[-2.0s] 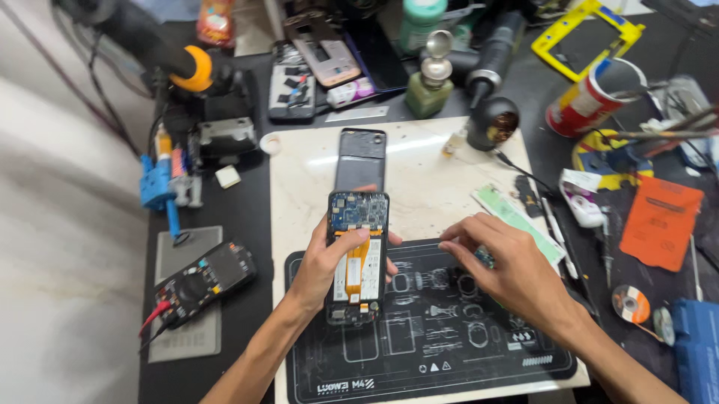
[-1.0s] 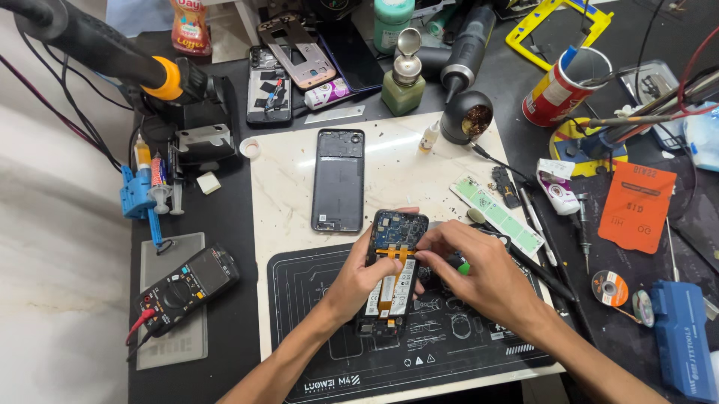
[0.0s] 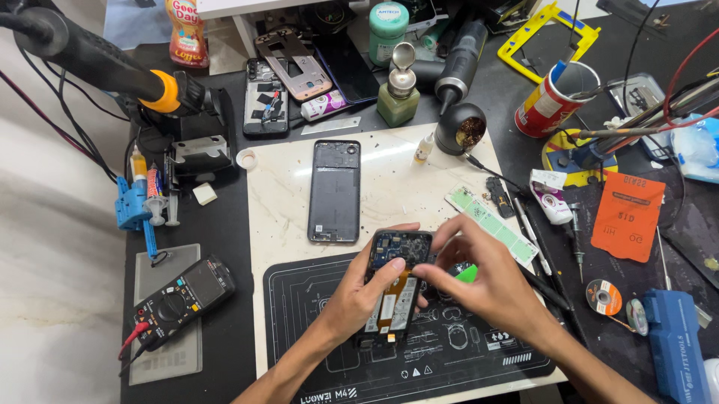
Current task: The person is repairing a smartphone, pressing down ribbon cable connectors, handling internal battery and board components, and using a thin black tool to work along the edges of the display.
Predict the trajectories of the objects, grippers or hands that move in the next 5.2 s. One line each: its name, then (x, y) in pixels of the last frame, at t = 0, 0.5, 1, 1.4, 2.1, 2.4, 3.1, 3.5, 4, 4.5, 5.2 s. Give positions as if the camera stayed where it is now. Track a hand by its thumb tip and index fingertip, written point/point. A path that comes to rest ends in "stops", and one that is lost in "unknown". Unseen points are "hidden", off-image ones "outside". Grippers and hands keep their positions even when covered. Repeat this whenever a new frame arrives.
opened black smartphone: (392, 286) (396, 294) (389, 287) (391, 288) (392, 290) (390, 289) (392, 289) (393, 290) (393, 288) (390, 295) (386, 301)
left hand: (403, 264)/(418, 229) (402, 258)/(422, 232) (374, 239)/(415, 244) (374, 243)/(410, 231) (374, 242)/(411, 233) (375, 243)/(412, 234) (376, 244)/(410, 247) (380, 245)/(409, 242) (384, 245)/(408, 247) (372, 244)/(414, 253) (373, 246)/(418, 267)
right hand: (421, 275)/(435, 253) (422, 267)/(412, 257) (425, 259)/(427, 247) (412, 276)/(414, 262) (408, 271)/(415, 264) (408, 271)/(416, 265) (402, 275)/(406, 262) (401, 274)/(407, 262) (402, 271)/(409, 261) (422, 257)/(419, 241) (419, 276)/(408, 240)

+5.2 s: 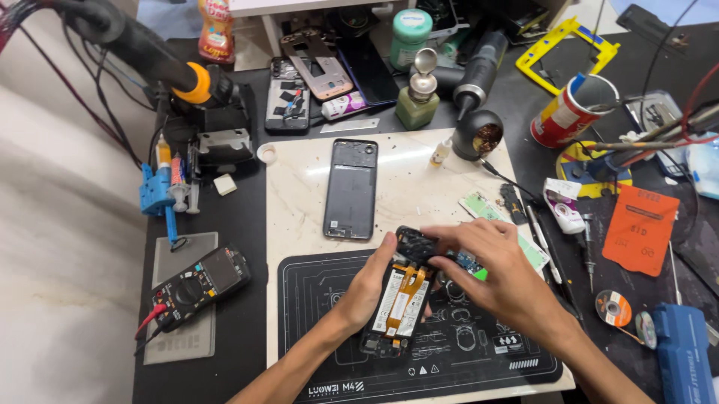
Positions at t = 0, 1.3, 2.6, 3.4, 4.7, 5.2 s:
opened black smartphone: (400, 294) (348, 247) (352, 249) (366, 256) (371, 260) (373, 260)
phone motherboard: (417, 245) (324, 149) (322, 150) (354, 159) stops
left hand: (389, 239)/(432, 263) (305, 208)/(359, 210) (313, 209)/(364, 212) (320, 213)/(386, 222) (327, 222)/(392, 222) (329, 220)/(392, 216)
right hand: (435, 270)/(424, 234) (359, 144)/(352, 131) (365, 180)/(358, 147) (397, 304)/(401, 294) (400, 298)/(401, 298) (401, 297)/(404, 298)

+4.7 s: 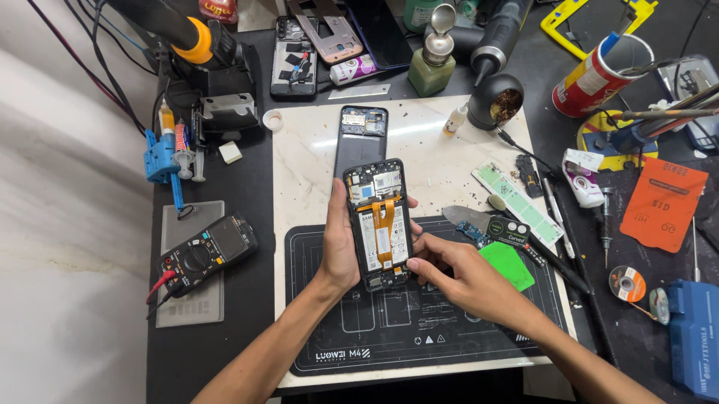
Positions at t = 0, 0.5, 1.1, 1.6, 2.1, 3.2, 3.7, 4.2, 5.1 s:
opened black smartphone: (380, 226) (383, 226) (397, 211) (434, 209) (416, 237) (422, 250) (422, 250) (418, 246) (419, 245)
dark phone back cover: (361, 146) (361, 146) (361, 146) (361, 146) (344, 150) (333, 145) stops
black-handled brush: (541, 246) (541, 246) (541, 246) (541, 246) (541, 246) hidden (535, 195) (711, 17) (645, 51)
left hand: (335, 185)/(403, 187) (337, 182)/(403, 181) (385, 206)/(380, 152) (385, 187)/(357, 142) (365, 191)/(336, 143) (417, 228)/(416, 194) (380, 220)/(410, 184) (371, 216)/(405, 181) (377, 215)/(407, 180)
right hand: (408, 265)/(410, 265) (409, 264)/(412, 265) (407, 269)/(421, 219) (444, 229)/(440, 205) (431, 245)/(430, 206) (481, 208)/(484, 189) (517, 187)/(521, 166) outside (515, 218)/(515, 194)

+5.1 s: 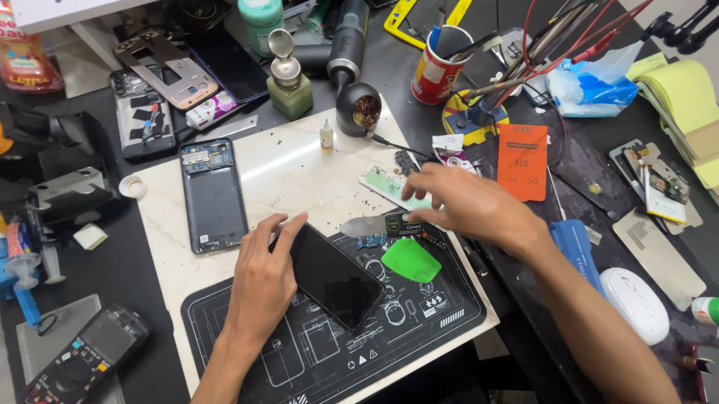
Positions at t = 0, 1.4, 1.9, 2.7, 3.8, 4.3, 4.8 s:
black tweezers: (582, 194) (582, 194) (582, 194) hidden (585, 195) (558, 158) (548, 176)
left hand: (283, 257)/(301, 214) (292, 252)/(304, 219) (297, 254)/(308, 222) (300, 253)/(318, 223) (431, 276)/(443, 250) (470, 268)/(474, 259) (484, 259)/(481, 251)
right hand: (411, 221)/(406, 197) (467, 112)/(474, 93) (445, 75)/(456, 52) (552, 188)/(553, 181) (588, 208)/(597, 195) (574, 184)/(562, 178) (539, 190)/(517, 181)

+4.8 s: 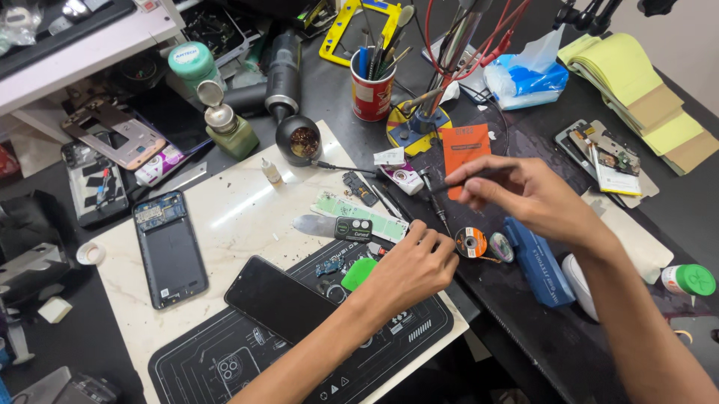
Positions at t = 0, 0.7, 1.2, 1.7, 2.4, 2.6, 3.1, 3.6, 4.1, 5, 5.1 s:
flat metal pry blade with black label: (334, 227) (334, 227) (334, 227) (334, 227) (334, 227) (334, 227) (325, 224) (317, 241) (348, 20) (340, 67) (338, 71)
black tweezers: (472, 178) (418, 61) (384, 45) hidden hidden hidden hidden hidden hidden hidden hidden
slim silver craft knife: (388, 202) (388, 202) (364, 168) (405, 49) (403, 53) stops
left hand: (439, 264)/(437, 256) (445, 266)/(449, 254) (376, 146)/(370, 136) outside (360, 24)/(354, 20) (342, 53)/(338, 49) (237, 107)/(240, 105) (173, 127)/(180, 127) (129, 120)/(142, 120) (129, 124)/(144, 126) (131, 124)/(147, 126)
right hand: (472, 191)/(453, 185) (419, 62)/(421, 61) (398, 28)/(406, 23) outside (390, 73)/(395, 72) (378, 144)/(386, 135) (358, 250)/(350, 219) (355, 240)/(356, 218) outside/(381, 0) (381, 43)/(376, 40) (379, 56)/(373, 54)

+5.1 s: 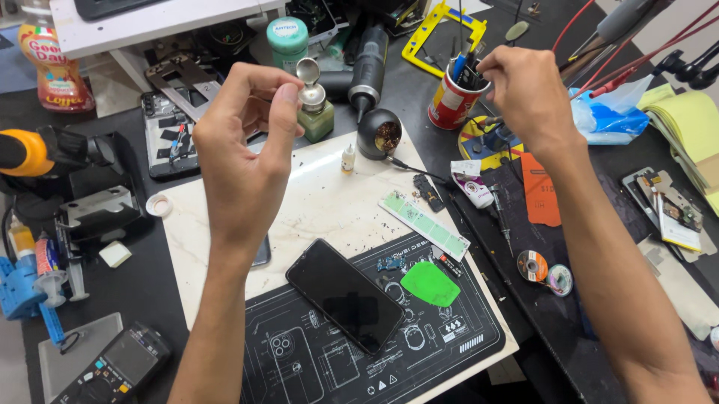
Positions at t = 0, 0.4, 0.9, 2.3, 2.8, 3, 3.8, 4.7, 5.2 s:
flat metal pry blade with black label: (472, 74) (471, 82) hidden hidden hidden hidden (474, 57) (432, 276) (411, 275)
green plastic pry card: (430, 284) (430, 284) (421, 280) (468, 71) stops
left hand: (292, 88)/(299, 93) (294, 88)/(301, 99) (301, 95)/(307, 106) (343, 116)/(348, 113) (351, 118)/(353, 117) (355, 119)/(358, 119) (357, 117)/(355, 117) (325, 135)/(324, 137) (260, 240)/(257, 234)
right hand: (489, 66)/(483, 63) (431, 266)/(435, 237) (423, 306)/(416, 255) (480, 74)/(484, 61) (478, 138)/(481, 128) (490, 104)/(492, 88) (484, 51)/(493, 42) (432, 237)/(417, 244) (403, 281)/(399, 251)

